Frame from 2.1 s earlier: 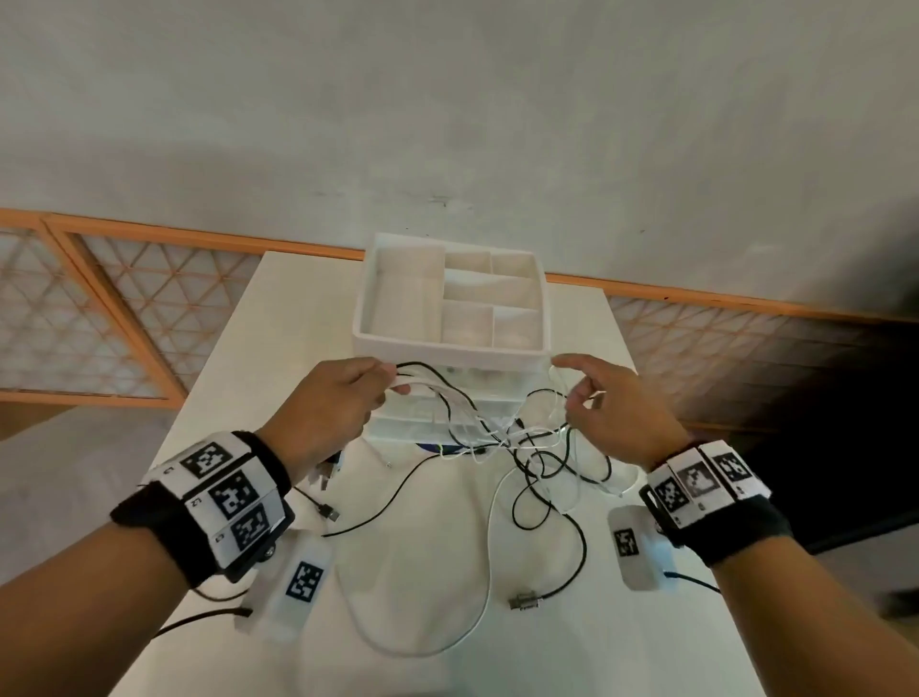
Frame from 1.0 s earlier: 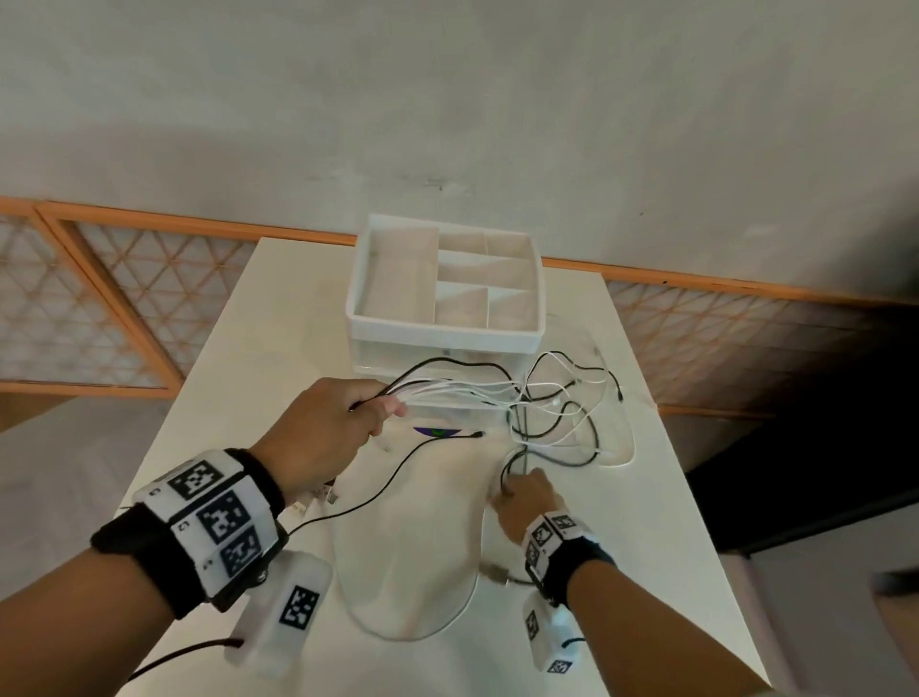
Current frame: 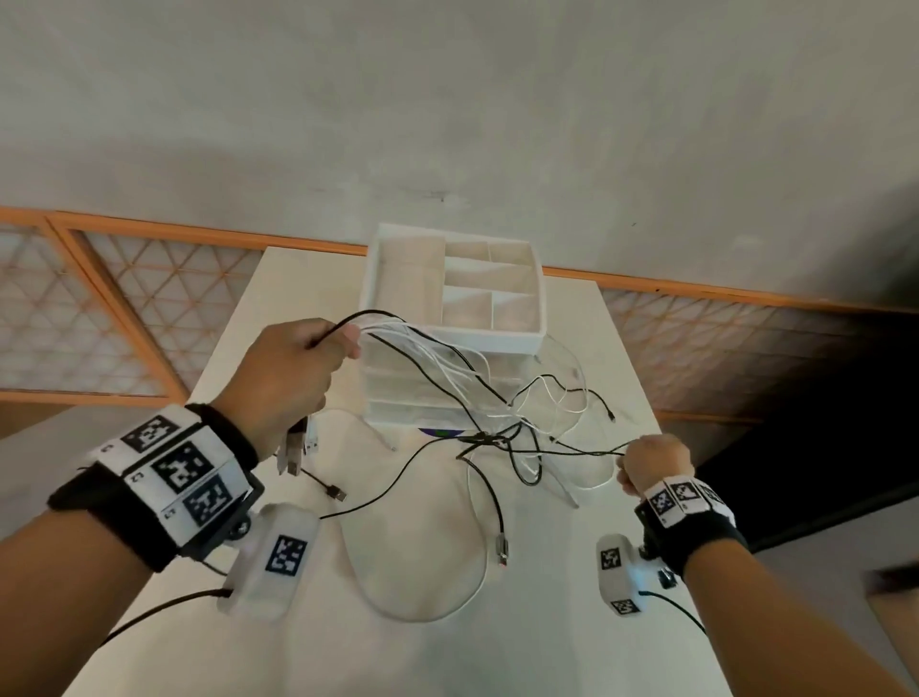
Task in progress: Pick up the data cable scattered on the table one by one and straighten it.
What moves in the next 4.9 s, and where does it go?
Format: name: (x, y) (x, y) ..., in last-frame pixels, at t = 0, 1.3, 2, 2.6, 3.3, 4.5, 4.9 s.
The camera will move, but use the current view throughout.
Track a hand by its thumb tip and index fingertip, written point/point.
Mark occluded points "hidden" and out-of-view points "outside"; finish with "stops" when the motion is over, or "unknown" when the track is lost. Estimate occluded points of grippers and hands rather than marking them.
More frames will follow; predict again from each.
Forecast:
bundle of black and white data cables: (459, 385) (429, 366) (447, 405) (430, 396) (443, 395) (459, 367) (458, 413)
thick black data cable: (531, 450) (455, 329) (477, 299) (541, 322) (566, 347) (572, 312) (632, 388)
left hand: (351, 323)/(357, 357) (374, 319)/(385, 341) (411, 366)/(402, 381) (361, 354)/(351, 382) (376, 345)/(346, 379) (401, 263)/(423, 278) (418, 330)/(427, 354)
right hand: (637, 456)/(628, 455) (486, 333)/(499, 374) (515, 296)/(507, 313) (656, 259)/(623, 293) (618, 216)/(585, 269) (625, 341)/(618, 366) (712, 237)/(689, 239)

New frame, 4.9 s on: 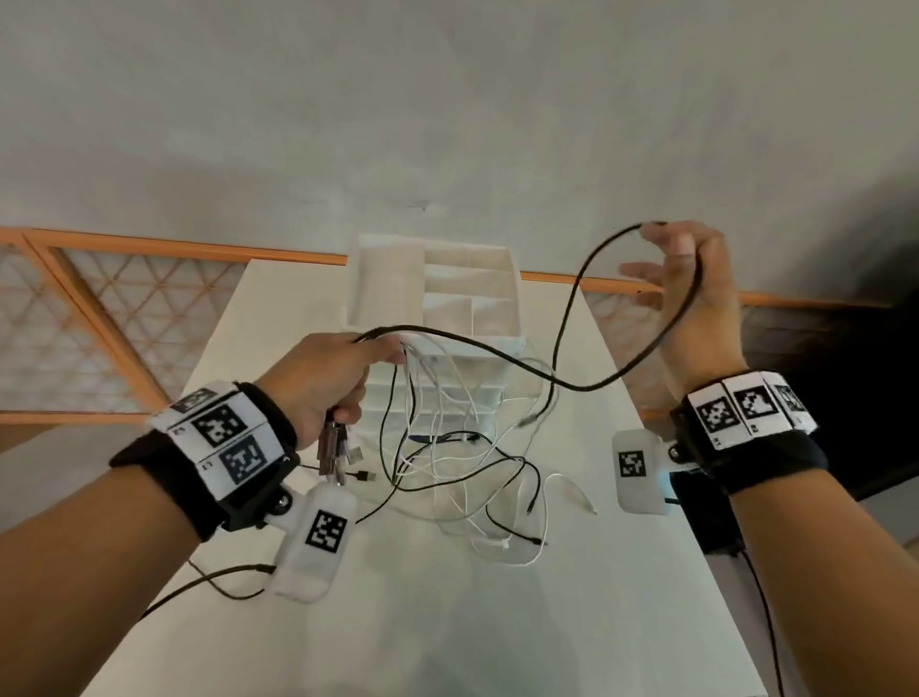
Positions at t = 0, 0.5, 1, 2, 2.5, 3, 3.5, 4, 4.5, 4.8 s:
bundle of black and white data cables: (438, 417) (451, 401) (509, 308) (499, 383) (479, 423) (425, 406) (463, 416) stops
thick black data cable: (596, 385) (509, 416) hidden hidden hidden hidden hidden hidden hidden hidden
flat white data cable: (452, 523) (452, 523) (452, 523) (452, 523) (428, 472) (406, 426) (424, 268) (466, 287) (549, 277) (556, 277)
left hand: (396, 337)/(406, 360) (408, 316)/(419, 336) (409, 234)/(419, 309) (403, 361)/(411, 404) (385, 414)/(369, 445) (355, 396)/(347, 426) (381, 382)/(370, 409) (353, 360)/(350, 400) (353, 373)/(334, 406) (340, 374)/(328, 411)
right hand: (675, 239)/(653, 241) (577, 415)/(575, 348) (544, 357)/(557, 379) (581, 397)/(578, 395) (433, 485)/(423, 462) (444, 443)/(432, 451) (500, 250)/(492, 247) (583, 295)/(574, 290) (649, 218)/(612, 246) (626, 188)/(601, 193)

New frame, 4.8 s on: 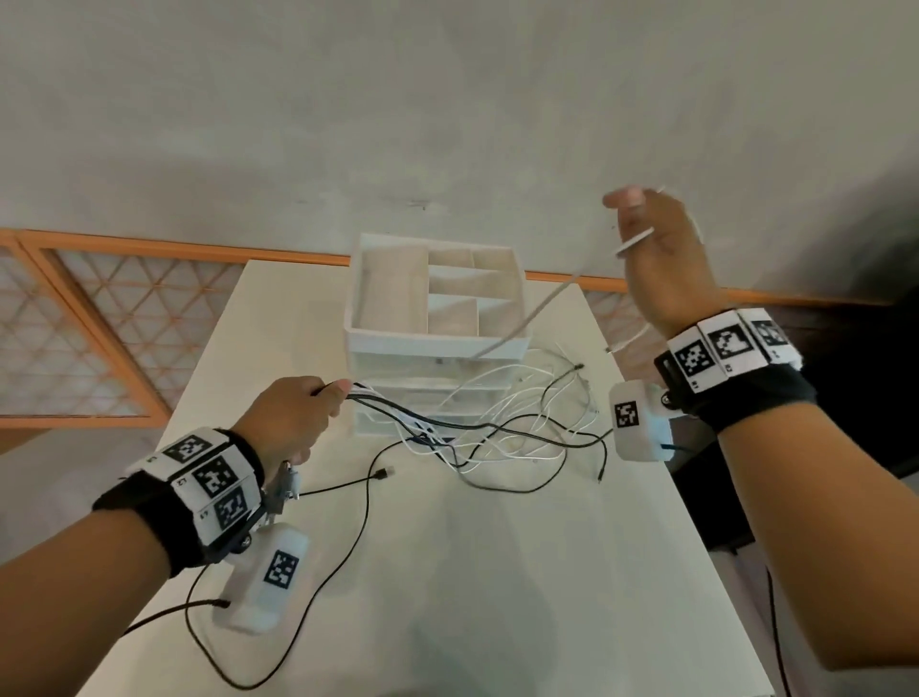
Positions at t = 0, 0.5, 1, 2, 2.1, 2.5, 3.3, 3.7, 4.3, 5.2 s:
bundle of black and white data cables: (467, 424) (465, 419) (462, 415) (461, 442) (467, 443) (466, 446) (469, 421) (458, 431) (464, 444) (428, 407)
flat white data cable: (574, 280) (585, 336) hidden hidden hidden hidden hidden hidden hidden hidden
thin black data cable: (347, 553) (347, 553) (347, 553) (341, 522) (371, 489) (501, 387) (491, 355) (480, 346) (471, 382) hidden
left hand: (346, 378)/(334, 415) (357, 363)/(367, 400) (447, 383)/(425, 413) (363, 456)/(340, 484) (375, 463)/(368, 485) (363, 451)/(351, 475) (421, 399)/(416, 434) (408, 409)/(390, 443) (394, 399)/(364, 436) (415, 359)/(399, 417)
right hand: (639, 188)/(611, 193) (598, 309)/(599, 274) (441, 446)/(463, 457) (371, 521)/(385, 522) (386, 495)/(403, 509) (602, 347)/(607, 353) (526, 336)/(539, 346) (493, 416)/(496, 361) (528, 365)/(521, 340) (393, 440)/(401, 396)

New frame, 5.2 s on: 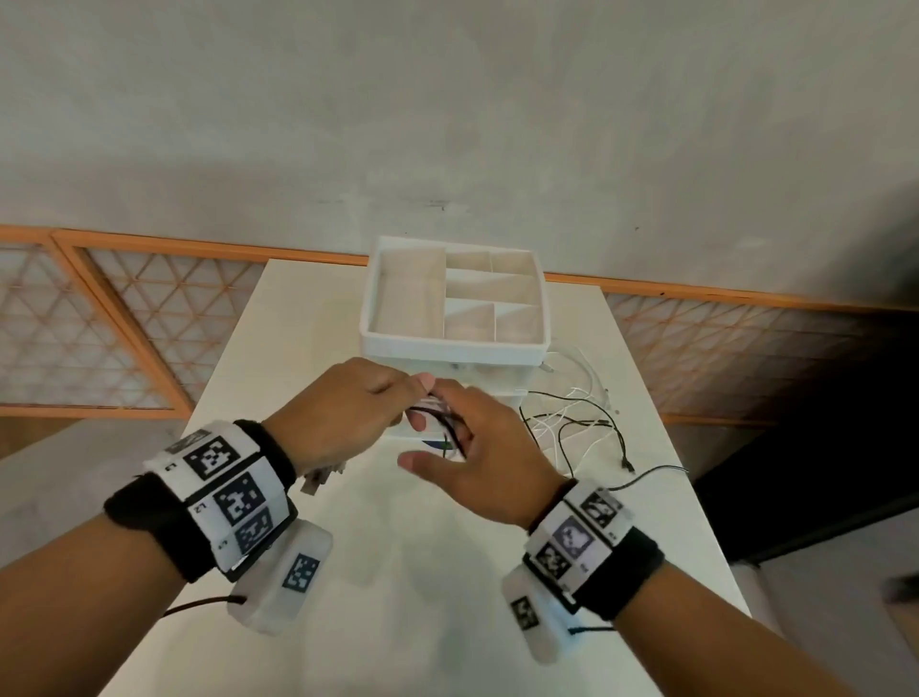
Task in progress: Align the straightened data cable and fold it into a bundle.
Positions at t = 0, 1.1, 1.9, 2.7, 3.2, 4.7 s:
bundle of black and white data cables: (442, 417) (461, 466) (433, 472) (446, 430) (422, 430) (439, 437)
left hand: (429, 367)/(412, 426) (423, 468)/(391, 490) (419, 475)/(439, 469) (455, 429)/(450, 425) (440, 461)/(450, 423) (417, 400)/(404, 411)
right hand: (406, 449)/(415, 403) (464, 467)/(487, 479) (410, 500)/(392, 430) (429, 445)/(415, 412) (446, 432)/(416, 391) (438, 451)/(447, 458)

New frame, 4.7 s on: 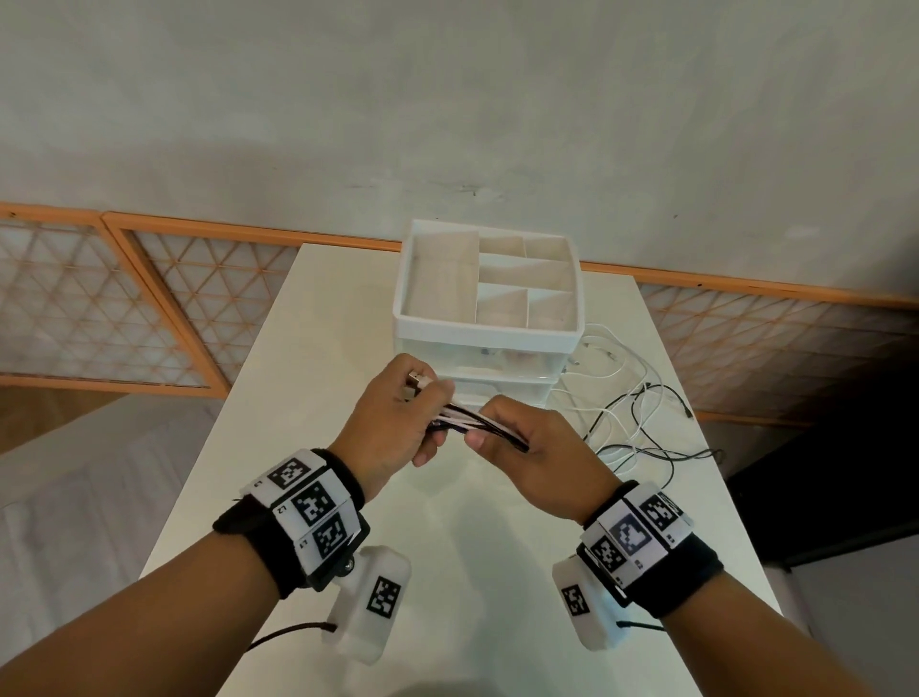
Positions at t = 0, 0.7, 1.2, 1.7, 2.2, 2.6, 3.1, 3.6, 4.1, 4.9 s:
bundle of black and white data cables: (471, 420) (508, 434) (520, 449) (514, 460) (512, 434) (505, 388) (491, 393) (512, 358) (504, 399) (497, 372)
left hand: (449, 382)/(436, 393) (502, 396)/(460, 433) (459, 410)/(427, 439) (466, 369)/(427, 411) (447, 332)/(418, 378) (412, 310)/(397, 351) (483, 359)/(458, 397) (456, 273)/(421, 315) (420, 295)/(416, 330) (394, 286)/(409, 319)
right hand: (469, 433)/(478, 441) (499, 436)/(509, 429) (566, 415)/(566, 420) (683, 320)/(667, 313) (684, 339)/(664, 341) (644, 387)/(658, 359) (479, 396)/(496, 387) (609, 424)/(605, 432) (582, 455)/(563, 415) (616, 384)/(617, 388)

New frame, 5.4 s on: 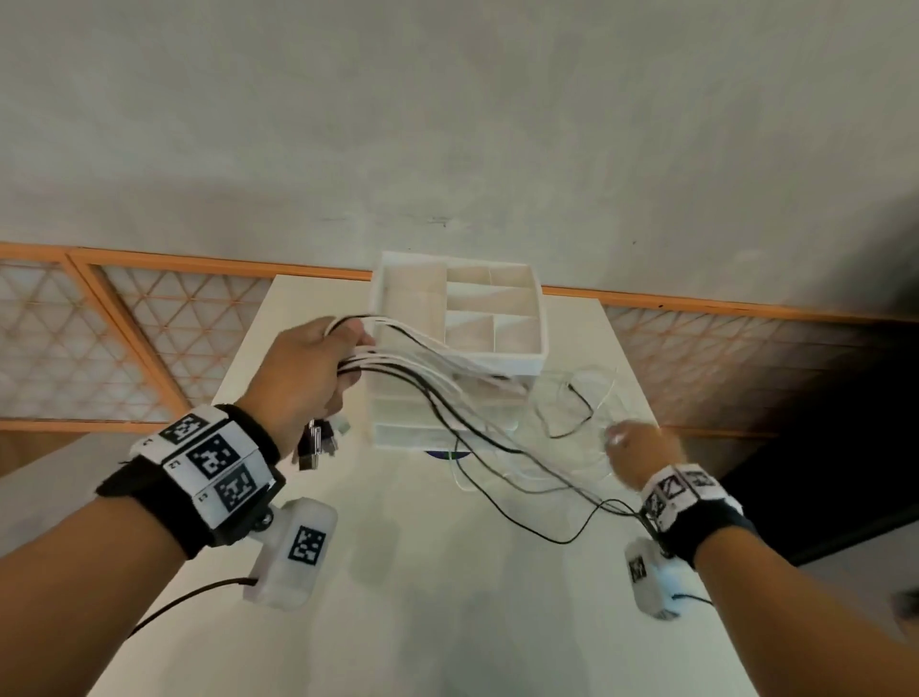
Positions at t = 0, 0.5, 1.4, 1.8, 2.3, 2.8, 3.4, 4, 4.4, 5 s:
bundle of black and white data cables: (467, 402) (445, 397) (476, 410) (455, 392) (467, 367) (454, 396) (461, 365) (423, 357) (436, 391) (441, 398)
left hand: (354, 323)/(369, 351) (434, 355)/(421, 382) (374, 331)/(379, 363) (417, 321)/(404, 360) (371, 369)/(380, 413) (459, 335)/(484, 417) (443, 310)/(426, 350) (366, 261)/(364, 302) (388, 325)/(369, 373) (418, 304)/(381, 345)
right hand: (610, 439)/(604, 438) (439, 393)/(430, 383) (648, 359)/(643, 343) (460, 423)/(503, 298) (539, 336)/(532, 325) (484, 357)/(503, 359) (471, 405)/(482, 402) (566, 406)/(587, 436) (685, 282)/(653, 315) (609, 356)/(588, 375)

